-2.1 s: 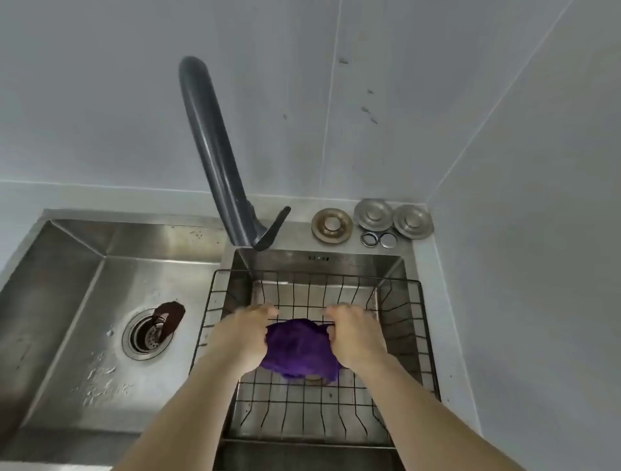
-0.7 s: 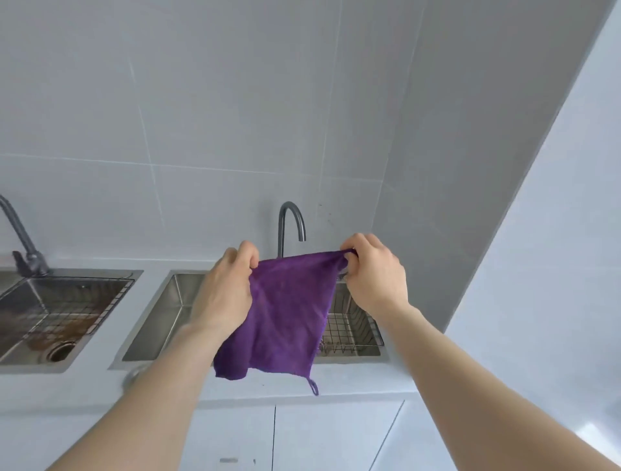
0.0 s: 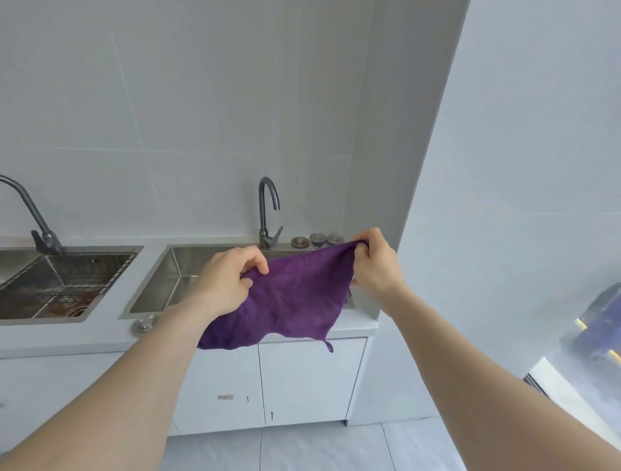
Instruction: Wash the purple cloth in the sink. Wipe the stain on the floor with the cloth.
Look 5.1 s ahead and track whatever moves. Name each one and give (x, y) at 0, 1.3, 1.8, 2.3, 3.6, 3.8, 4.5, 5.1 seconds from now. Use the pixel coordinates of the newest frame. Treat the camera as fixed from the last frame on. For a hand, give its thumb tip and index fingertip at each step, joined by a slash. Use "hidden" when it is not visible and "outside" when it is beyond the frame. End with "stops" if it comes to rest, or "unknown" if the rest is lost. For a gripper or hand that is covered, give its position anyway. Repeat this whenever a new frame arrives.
purple cloth: (289, 296) outside outside outside outside outside outside outside
left hand: (241, 282)/(264, 275) outside outside outside outside stops
right hand: (366, 248)/(353, 246) outside outside outside outside outside outside outside

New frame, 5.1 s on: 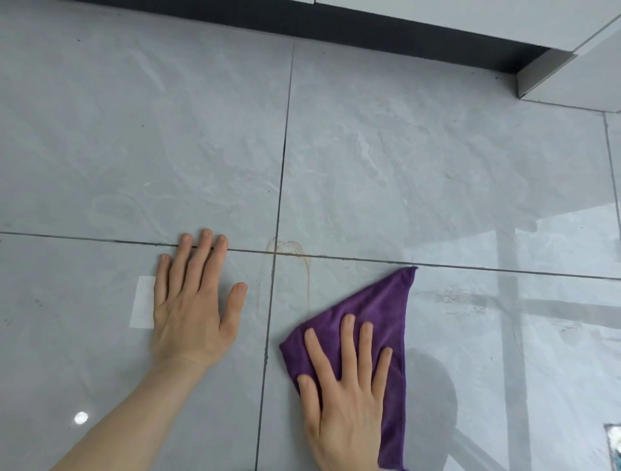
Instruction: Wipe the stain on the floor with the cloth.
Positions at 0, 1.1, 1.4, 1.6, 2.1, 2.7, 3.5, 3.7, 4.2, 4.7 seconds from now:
purple cloth: (354, 359) (311, 251) (361, 301) (384, 347) (343, 316) (306, 295) (341, 337) (398, 333) (413, 343) (346, 237)
left hand: (235, 282)/(214, 238) (234, 280)/(204, 236) (239, 281)/(205, 236) (243, 283)/(205, 235) (206, 281)/(189, 237) (230, 280)/(226, 241) (233, 284)/(213, 240) stops
right hand: (305, 370)/(314, 327) (267, 264)/(278, 218) (319, 297)/(340, 257) (337, 343)/(363, 299) (338, 291)/(352, 280) (281, 288)/(288, 252) (322, 339)/(316, 305) (402, 331)/(409, 302) (384, 344)/(417, 313) (322, 240)/(340, 211)

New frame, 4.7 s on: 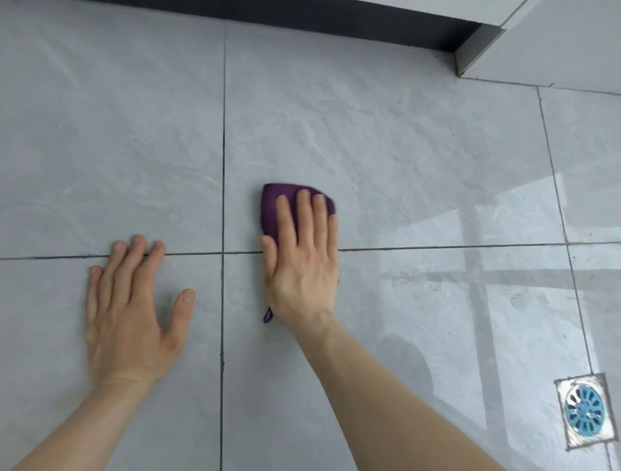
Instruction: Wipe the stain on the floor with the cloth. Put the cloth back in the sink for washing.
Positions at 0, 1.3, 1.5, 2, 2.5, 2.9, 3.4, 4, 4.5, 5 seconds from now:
purple cloth: (296, 228) (283, 338) (288, 359) (322, 341) outside outside (352, 368) (326, 331) (328, 294) (385, 289)
left hand: (182, 289)/(153, 243) (264, 379)/(273, 313) (258, 396)/(272, 350) (298, 359)/(316, 309) unknown
right hand: (271, 234)/(288, 202) (288, 377)/(277, 314) (296, 380)/(279, 348) (335, 360)/(336, 324) outside outside (359, 344)/(381, 305) (288, 339)/(308, 295) (295, 298)/(310, 257) (403, 253)/(394, 250)

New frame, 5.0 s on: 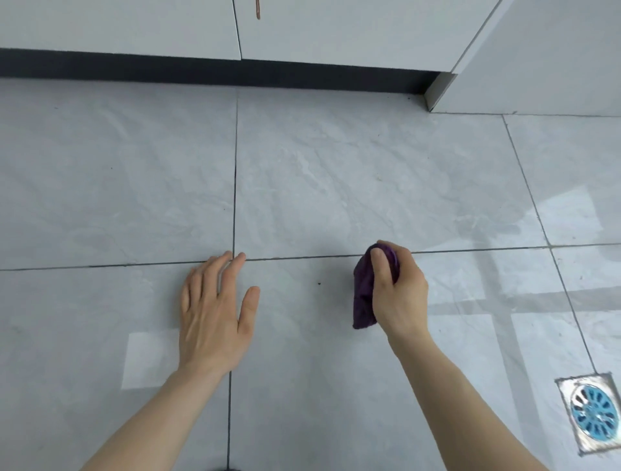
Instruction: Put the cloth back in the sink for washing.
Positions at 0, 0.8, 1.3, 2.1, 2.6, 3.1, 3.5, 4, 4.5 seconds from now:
purple cloth: (370, 285) (323, 270) (324, 254) (391, 244) (359, 287) hidden hidden hidden hidden
left hand: (249, 287)/(237, 257) (245, 290)/(232, 253) (248, 290)/(232, 252) (248, 290)/(232, 254) (269, 285)/(256, 243) unknown
right hand: (381, 252)/(375, 251) (335, 282)/(326, 242) (332, 266)/(326, 236) (386, 251)/(401, 243) (355, 293)/(360, 278) unknown

